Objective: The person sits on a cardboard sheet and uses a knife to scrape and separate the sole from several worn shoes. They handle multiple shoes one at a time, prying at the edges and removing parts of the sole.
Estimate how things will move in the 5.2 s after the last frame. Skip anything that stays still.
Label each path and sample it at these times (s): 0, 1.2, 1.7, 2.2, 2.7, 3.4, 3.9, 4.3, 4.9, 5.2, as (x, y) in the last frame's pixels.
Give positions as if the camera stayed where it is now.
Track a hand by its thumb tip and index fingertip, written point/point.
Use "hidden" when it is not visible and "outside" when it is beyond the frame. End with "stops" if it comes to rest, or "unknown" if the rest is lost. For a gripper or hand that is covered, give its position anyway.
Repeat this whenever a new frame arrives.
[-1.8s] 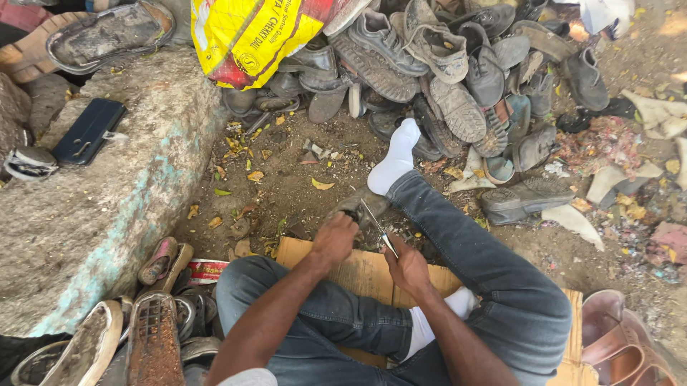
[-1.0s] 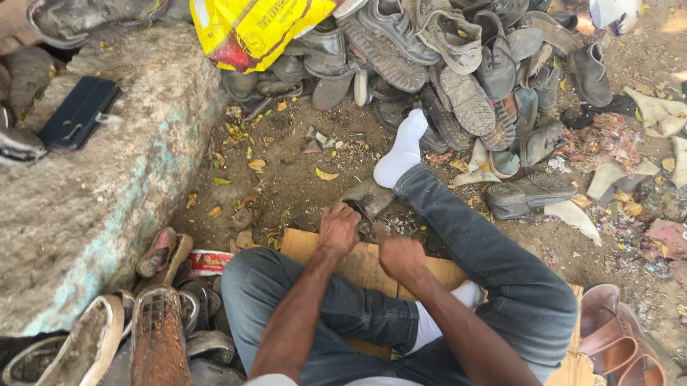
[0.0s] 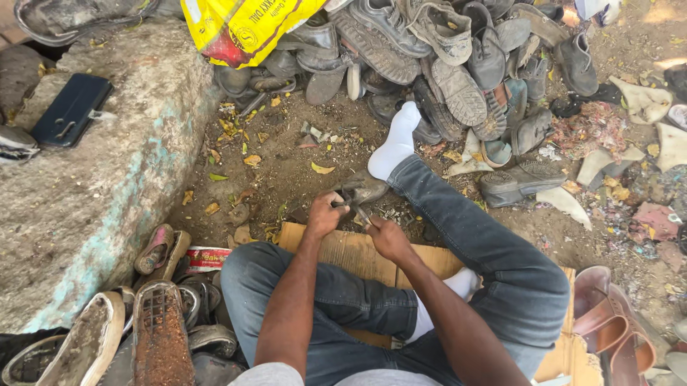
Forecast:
metal knife: (365, 219) (357, 225) (352, 231) (361, 242) (360, 259) (380, 265) (401, 252) (386, 221) (391, 215) (384, 206)
worn grey-brown shoe: (361, 193) (361, 193) (364, 193) (371, 201) (375, 204) (380, 204) (371, 204) (335, 177) (349, 170) (342, 171)
left hand: (348, 208)/(342, 204) (351, 204)/(345, 205) (357, 206)/(354, 209) (364, 212)/(365, 212) (361, 212)/(364, 214) (371, 243)/(369, 240) (393, 238)/(389, 233) (373, 200)/(371, 193) (386, 196)/(382, 192) (380, 191)/(376, 189)
right hand: (368, 226)/(371, 227) (361, 231)/(360, 232) (351, 243)/(350, 239) (355, 256)/(354, 251) (353, 266)/(353, 267) (380, 284)/(377, 285) (404, 265)/(404, 252) (385, 228)/(388, 216) (393, 226)/(393, 226) (387, 216)/(387, 216)

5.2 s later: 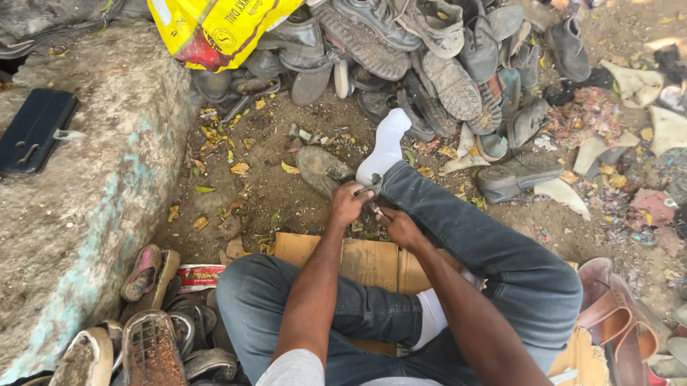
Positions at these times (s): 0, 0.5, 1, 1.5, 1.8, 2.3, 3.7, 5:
metal knife: (376, 210) (366, 225) (377, 239) (385, 230) (381, 232) (376, 220) (356, 229) (342, 270)
worn grey-brown shoe: (332, 176) (332, 172) (334, 178) (318, 205) (317, 207) (324, 207) (324, 207) (352, 205)
left hand: (371, 195)/(367, 192) (359, 183)/(357, 181) (358, 202)/(358, 198) (348, 200)/(348, 194) (356, 198)/(353, 191) (362, 196)/(359, 191) (351, 185)/(349, 179) (353, 233)/(336, 201)
right hand: (379, 220)/(379, 220) (362, 232)/(364, 226) (381, 258)/(383, 249) (385, 249)/(386, 241) (381, 247)/(381, 243) (380, 239)/(381, 229) (359, 247)/(355, 243) (346, 286)/(341, 278)

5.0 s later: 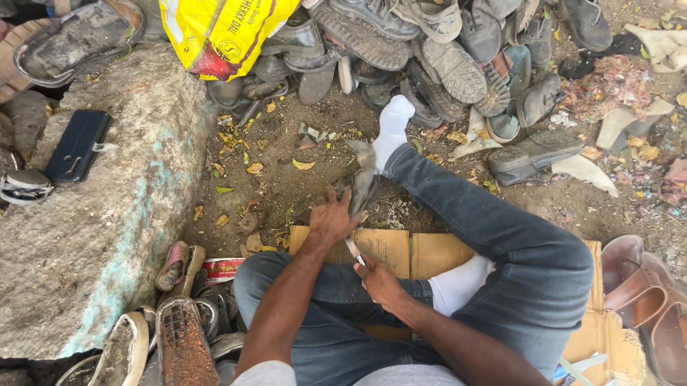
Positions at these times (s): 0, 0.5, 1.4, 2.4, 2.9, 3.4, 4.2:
metal knife: (354, 250) (384, 230) (382, 253) (380, 191) (380, 198) (379, 230) (398, 224)
worn grey-brown shoe: (361, 188) (375, 184) (371, 188) (351, 198) (346, 201) (341, 208) (314, 228)
left hand: (363, 214)/(345, 185) (380, 196)/(368, 200) (371, 181)/(370, 199) (346, 192)/(337, 174) (361, 195)/(349, 182) (356, 196)/(345, 187) (319, 210)/(300, 206)
right hand: (358, 265)/(354, 258) (383, 242)/(384, 236) (374, 263)/(379, 255) (381, 200)/(382, 189) (387, 214)/(389, 203) (391, 240)/(390, 229) (414, 247)/(415, 231)

